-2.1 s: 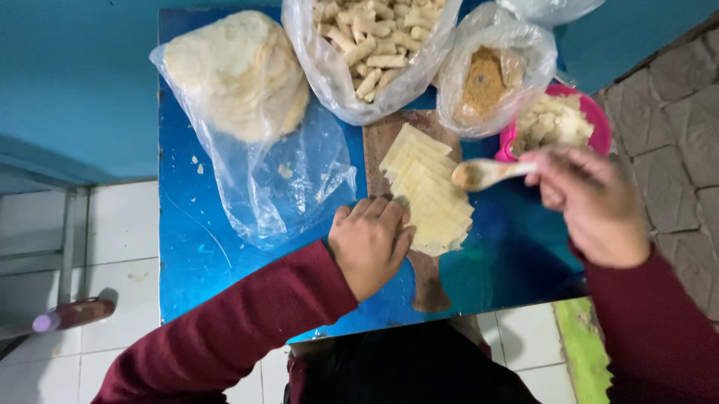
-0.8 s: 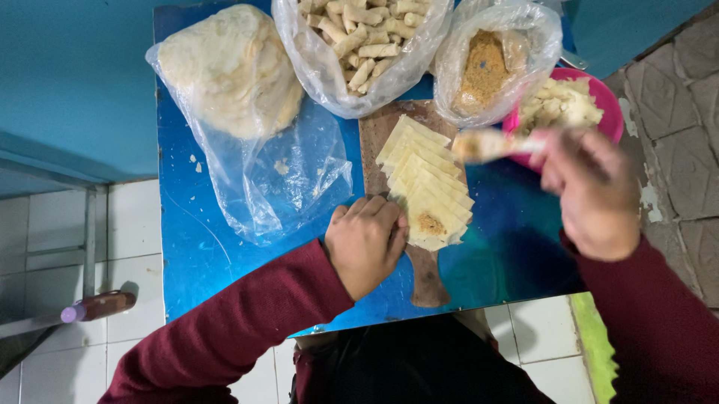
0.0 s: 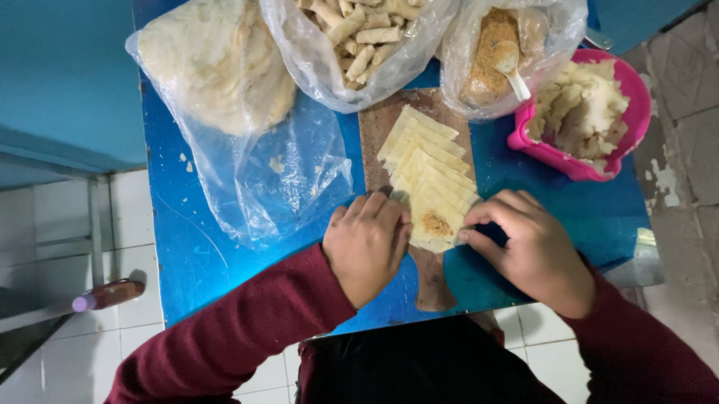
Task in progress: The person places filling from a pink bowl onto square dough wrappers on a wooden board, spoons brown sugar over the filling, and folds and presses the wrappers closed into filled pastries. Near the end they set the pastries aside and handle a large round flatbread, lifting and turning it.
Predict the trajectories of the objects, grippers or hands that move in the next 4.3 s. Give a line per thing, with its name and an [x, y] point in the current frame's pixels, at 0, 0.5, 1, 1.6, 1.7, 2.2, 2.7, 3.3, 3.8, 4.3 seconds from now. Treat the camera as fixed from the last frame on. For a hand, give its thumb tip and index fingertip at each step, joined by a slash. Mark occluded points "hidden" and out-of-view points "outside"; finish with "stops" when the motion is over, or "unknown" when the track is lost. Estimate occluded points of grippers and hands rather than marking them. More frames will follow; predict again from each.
thin pale yellow dough wrapper: [435, 222] [438, 223] [442, 221] [445, 212] [446, 211] [441, 216] [439, 216] [440, 210] stops
left hand: [406, 229]/[399, 220] [410, 228]/[406, 219] [422, 228]/[411, 209] [427, 222]/[430, 197] [427, 220]/[433, 199] [425, 238]/[433, 226] [439, 253]/[428, 222] [435, 225]/[427, 208] [435, 233]/[429, 217] [433, 216]/[421, 211]
right hand: [462, 237]/[472, 225] [461, 236]/[469, 227] [454, 231]/[460, 208] [455, 218]/[459, 199] [464, 213]/[461, 198] [444, 231]/[449, 207] [450, 234]/[448, 222] [448, 221]/[462, 210] [461, 226]/[447, 212] [444, 214]/[450, 201]

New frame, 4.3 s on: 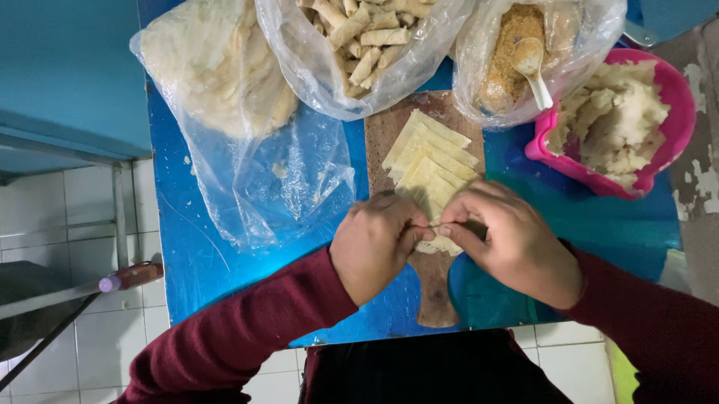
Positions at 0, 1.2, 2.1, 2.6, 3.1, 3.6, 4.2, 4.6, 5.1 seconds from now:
small white plastic spoon: [532, 71] [532, 71] [532, 71] [532, 71] [532, 71] [533, 78] [534, 86] [545, 57] [541, 61]
thin pale yellow dough wrapper: [435, 228] [435, 225] [431, 222] [423, 210] [425, 190] hidden hidden hidden hidden
left hand: [430, 234]/[418, 227] [419, 246]/[425, 229] [426, 235]/[423, 226] [418, 230]/[419, 201] [420, 232]/[410, 201] [418, 237]/[409, 212] [419, 236]/[407, 228] stops
right hand: [442, 232]/[448, 219] [448, 234]/[446, 226] [445, 226]/[444, 220] [449, 236]/[436, 211] [444, 200]/[432, 182] [453, 54]/outside [527, 118]/[537, 96] [572, 56]/[568, 54] [594, 51]/[580, 47]

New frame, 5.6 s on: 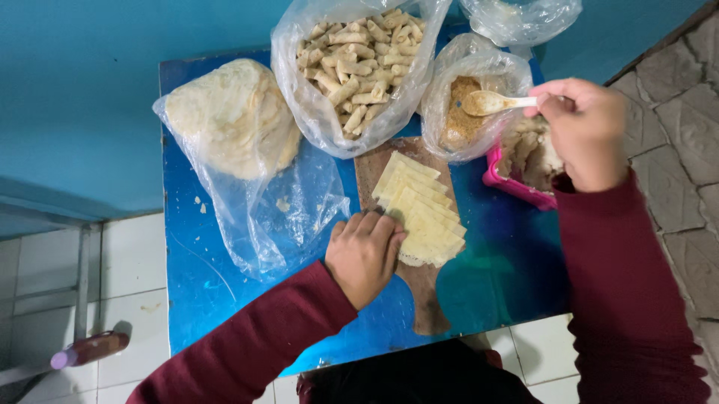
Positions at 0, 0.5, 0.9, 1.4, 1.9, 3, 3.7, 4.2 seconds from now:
small white plastic spoon: [497, 102] [456, 218] [456, 226] [461, 221] [470, 117] stops
left hand: [402, 235]/[394, 232] [406, 252]/[391, 241] [404, 250]/[395, 245] [407, 250]/[397, 242] [406, 250]/[404, 233] [418, 250]/[424, 229] [401, 250]/[406, 243] [412, 250]/[414, 236]
right hand: [540, 97]/[531, 92] [501, 212]/[489, 208] [501, 230]/[494, 224] [509, 225]/[501, 217] [498, 154]/[502, 127] [447, 247]/[448, 231] [435, 245]/[433, 236] [439, 241]/[435, 234]

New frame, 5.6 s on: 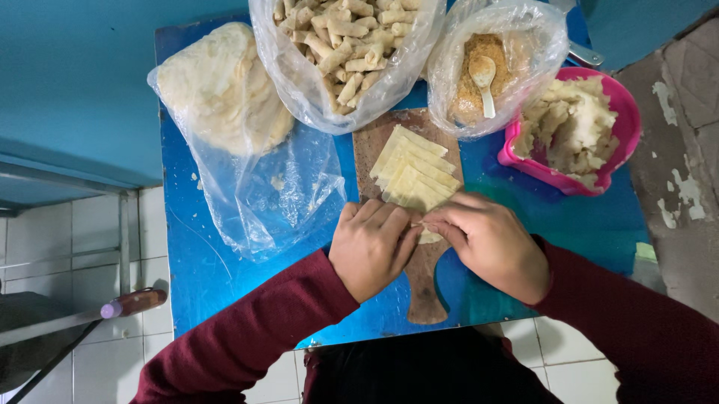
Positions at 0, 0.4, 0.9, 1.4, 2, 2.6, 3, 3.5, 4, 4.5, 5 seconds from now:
small white plastic spoon: [484, 84] [484, 84] [484, 84] [484, 84] [484, 84] [484, 84] [484, 84] [484, 84] [484, 84] [487, 85] [515, 75]
thin pale yellow dough wrapper: [422, 222] [426, 221] [425, 220] [426, 210] [425, 206] [423, 204] [421, 199] [415, 186] [435, 189] hidden hidden
left hand: [417, 231]/[407, 224] [413, 225]/[412, 223] [415, 235]/[411, 225] [414, 225]/[417, 213] [408, 225]/[415, 210] [418, 218]/[417, 206] [410, 215]/[412, 205] [409, 212]/[405, 188] [428, 205]/[431, 181] [360, 76]/[352, 12] [389, 172]/[383, 159]
right hand: [431, 227]/[428, 217] [434, 222]/[439, 211] [443, 230]/[431, 222] [441, 218]/[435, 212] [434, 212]/[435, 204] [437, 208]/[434, 200] [440, 206]/[428, 194] [442, 203]/[424, 177] [447, 187]/[437, 164] [484, 125]/[496, 95] [530, 75]/[548, 75]

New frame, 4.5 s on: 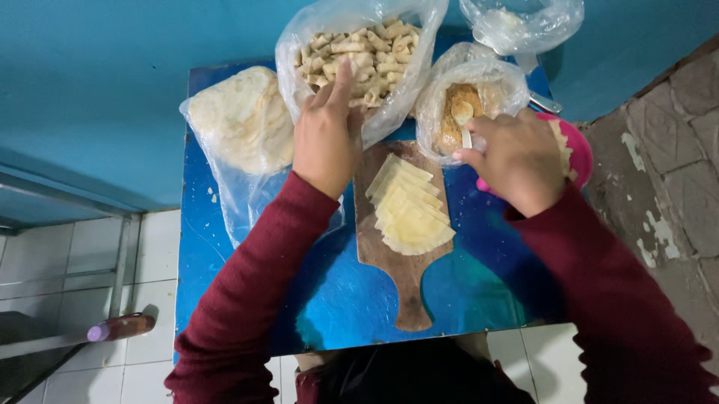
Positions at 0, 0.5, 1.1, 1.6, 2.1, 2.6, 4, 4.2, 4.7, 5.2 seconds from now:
small white plastic spoon: [464, 123] [487, 117] [481, 116] [491, 113] [455, 208] [443, 221] [462, 124] stops
left hand: [358, 110]/[354, 61] [380, 189]/[375, 178] [395, 239]/[381, 219] [399, 234]/[386, 222] [399, 234]/[393, 220] [397, 237]/[386, 229] [410, 238]/[410, 231] [410, 238]/[410, 228] [402, 247]/[413, 231] [411, 236]/[407, 226]
right hand: [461, 155]/[470, 131] [498, 116]/[511, 117] [504, 109]/[498, 107] [525, 104]/[516, 102] [490, 205]/[481, 200] [479, 228]/[468, 220] [444, 236]/[451, 227] [442, 234]/[447, 224] [436, 240]/[429, 228] [430, 234]/[430, 226]

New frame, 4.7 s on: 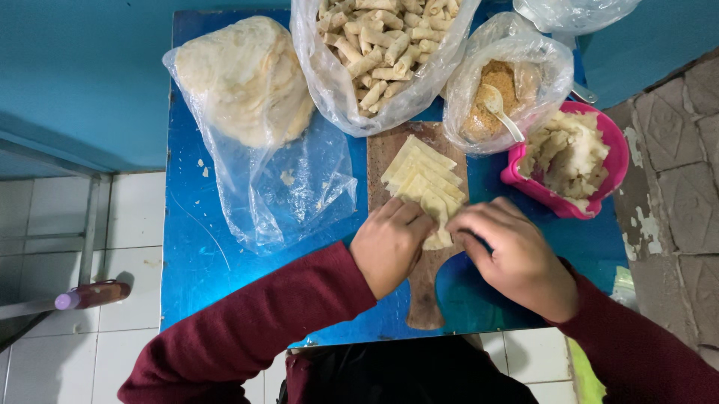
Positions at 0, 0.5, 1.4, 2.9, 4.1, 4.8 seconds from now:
thin pale yellow dough wrapper: [438, 228] [435, 221] [431, 213] [430, 200] [443, 192] hidden
left hand: [420, 242]/[433, 225] [431, 231]/[426, 219] [416, 228]/[421, 214] [411, 216]/[414, 205] [440, 207]/[449, 186] [370, 96]/[396, 49]
right hand: [460, 238]/[454, 225] [452, 230]/[452, 221] [443, 218]/[442, 213] [446, 204]/[440, 196] [453, 187]/[443, 154] [521, 121]/[520, 112]

